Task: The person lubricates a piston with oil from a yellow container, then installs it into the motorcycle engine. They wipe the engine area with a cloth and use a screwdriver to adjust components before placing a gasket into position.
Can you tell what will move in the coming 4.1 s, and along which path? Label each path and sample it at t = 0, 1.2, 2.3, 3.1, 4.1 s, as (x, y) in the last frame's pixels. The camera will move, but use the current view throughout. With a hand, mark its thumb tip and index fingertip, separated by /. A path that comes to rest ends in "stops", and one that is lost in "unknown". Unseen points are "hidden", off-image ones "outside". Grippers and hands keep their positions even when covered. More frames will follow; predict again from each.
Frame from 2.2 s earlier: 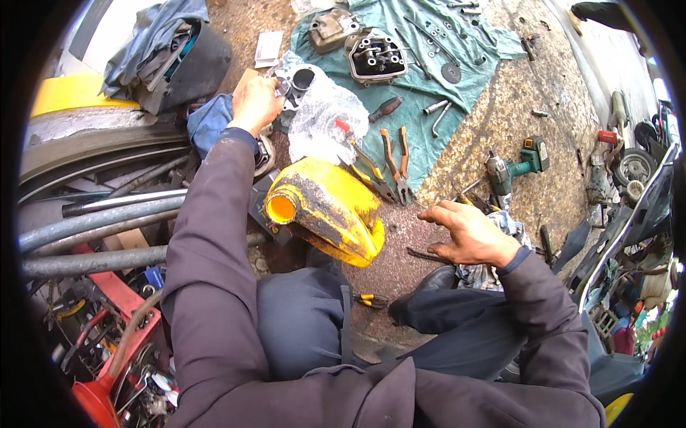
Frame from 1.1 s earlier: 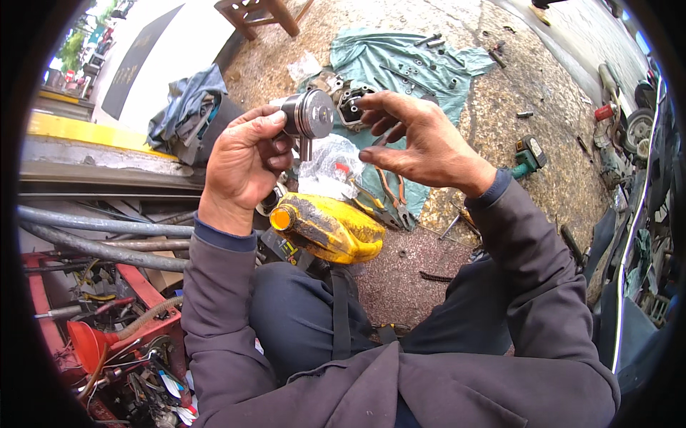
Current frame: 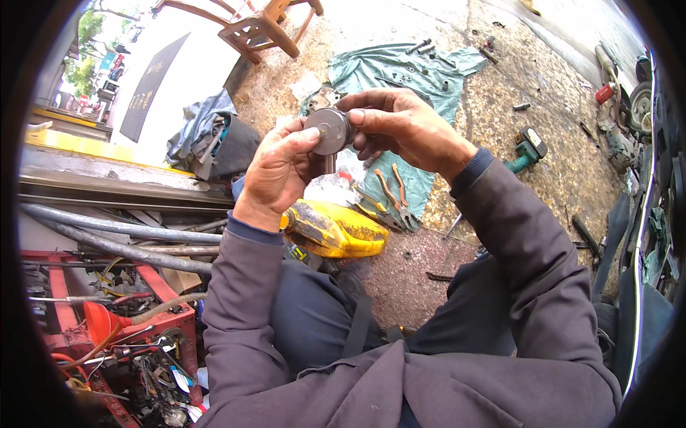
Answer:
silver piston with wrist pin: (328, 131) (318, 117) (279, 108) (277, 113) (332, 106)
left hand: (311, 133)/(328, 121) (316, 146)/(297, 100) (257, 111)/(263, 98) (254, 113)/(271, 112) (294, 124)/(310, 109)
right hand: (351, 118)/(342, 112) (336, 138)/(324, 97) (330, 143)/(328, 120) (325, 154)/(314, 127) (356, 92)/(338, 105)

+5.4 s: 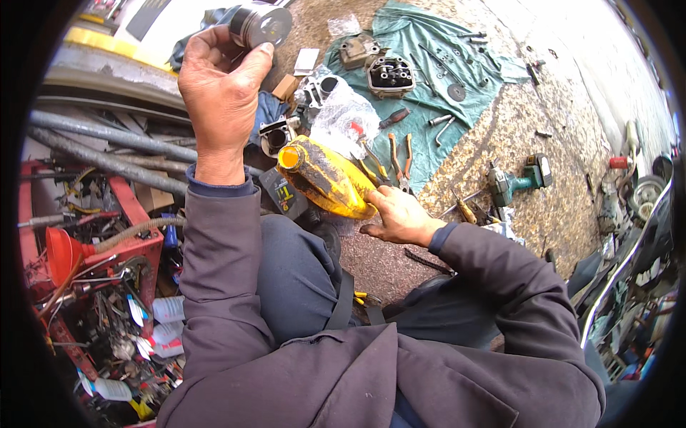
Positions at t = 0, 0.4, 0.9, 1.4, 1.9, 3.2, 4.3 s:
silver piston with wrist pin: (262, 27) (207, 57) (226, 94) (262, 99) (297, 83) (302, 77) (294, 79)
left hand: (267, 45)/(241, 29) (218, 74)/(188, 66) (240, 118)/(208, 109) (279, 133)/(244, 105) (308, 125)/(270, 93) (310, 121)/(276, 86) (307, 117)/(272, 84)
right hand: (368, 230)/(369, 200) (368, 191)/(374, 167) unknown

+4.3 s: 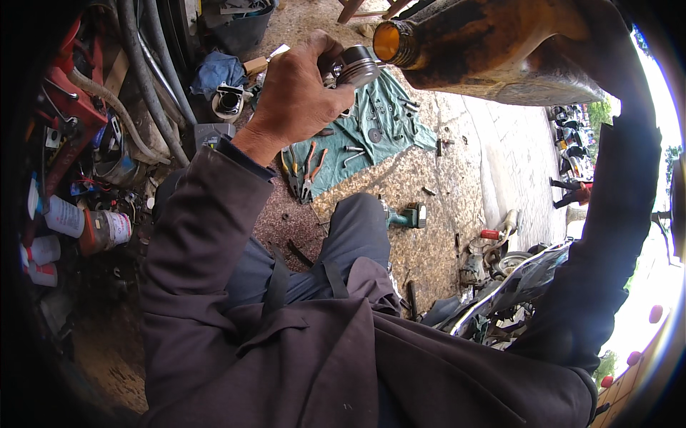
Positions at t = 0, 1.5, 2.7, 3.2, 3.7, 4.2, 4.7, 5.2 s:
silver piston with wrist pin: (357, 66) (356, 68) (357, 68) (355, 66) (356, 66) (357, 65) (324, 14) (286, 10)
grimy yellow oil container: (493, 48) (492, 55) hidden hidden hidden hidden (431, 81) (300, 119)
left hand: (347, 86)/(344, 60) (344, 87)/(339, 63) (343, 86)/(340, 62) (345, 83)/(342, 59) (347, 84)/(342, 59) (346, 83)/(342, 60) (318, 28)/(311, 10) (281, 21)/(272, 6)
right hand: (561, 57)/outside (546, 40)/outside unknown

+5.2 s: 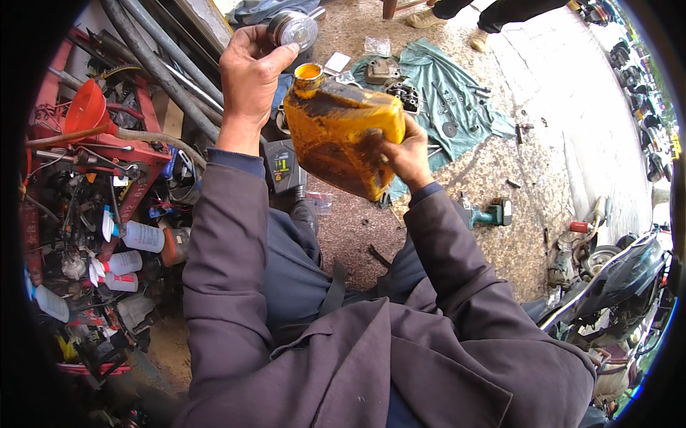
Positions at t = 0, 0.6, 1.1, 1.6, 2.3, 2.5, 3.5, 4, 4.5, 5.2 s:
silver piston with wrist pin: (294, 32) (306, 46) (320, 45) (307, 40) (335, 29) (334, 30) (343, 36) (353, 38) (356, 49) (358, 53)
grimy yellow oil container: (343, 134) (334, 153) (329, 164) stops
left hand: (292, 44)/(279, 33) (302, 61)/(291, 44) (314, 61)/(303, 41) (299, 56)/(294, 33) (328, 41)/(324, 25) (325, 40)/(322, 24) (338, 52)/(329, 30) (351, 54)/(339, 34) (354, 62)/(344, 44) (353, 68)/(346, 47)
right hand: (371, 135)/(378, 117) (341, 171)/(350, 164) (357, 150)/(357, 123) (342, 83)/(318, 59) (350, 77)/(336, 55) (351, 74)/(336, 51) (369, 68)/(361, 42) (368, 64)/(371, 30) (368, 72)/(361, 32) (390, 73)/(384, 39)

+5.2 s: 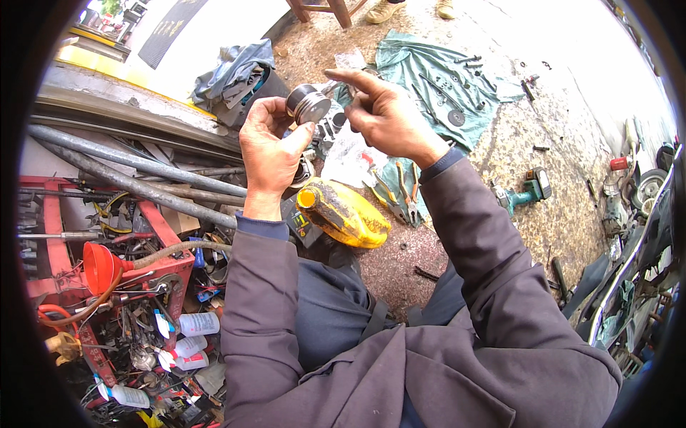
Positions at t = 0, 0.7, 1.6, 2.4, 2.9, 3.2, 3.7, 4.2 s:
silver piston with wrist pin: (308, 105) (254, 125) (252, 129) (236, 113) (250, 107) (263, 108) (272, 107) (274, 104)
left hand: (310, 124)/(292, 105) (257, 144)/(237, 126) (248, 149)/(238, 127) (227, 126)/(236, 116) (231, 116)/(250, 109) (241, 115)/(262, 110) (251, 113)/(269, 108) (254, 111)/(276, 104)
right hand: (351, 112)/(326, 77) (353, 123)/(340, 104) (362, 127)/(349, 122) (278, 158)/(271, 115) (283, 146)/(278, 92) (301, 144)/(280, 92) (310, 146)/(276, 106) (308, 140)/(284, 92)

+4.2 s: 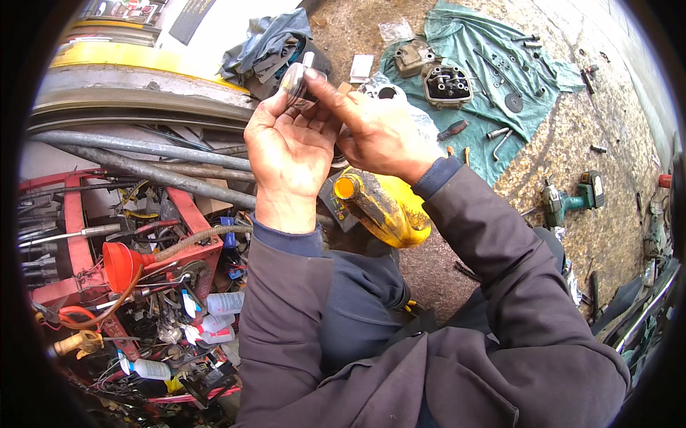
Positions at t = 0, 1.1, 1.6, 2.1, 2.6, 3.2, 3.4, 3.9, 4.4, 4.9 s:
silver piston with wrist pin: (301, 83) (319, 86) (337, 86) (342, 95) (338, 89) (355, 102) (361, 108) (364, 108) (359, 112) (352, 119)
left hand: (277, 94)/(304, 83) (330, 98)/(297, 74) (344, 107)/(308, 74) (346, 112)/(315, 78) (336, 110)/(311, 79) (338, 133)/(323, 83) (335, 133)/(333, 86) (327, 136)/(315, 84) (329, 143)/(324, 85) (323, 154)/(312, 88)
right hand: (345, 126)/(311, 71) (401, 112)/(331, 80) (396, 114)/(342, 48) (419, 119)/(338, 98) (406, 104)/(384, 58) (397, 95)/(392, 84) (405, 99)/(401, 86) (428, 89)/(425, 86) (427, 102)/(423, 90) (427, 120)/(429, 101)

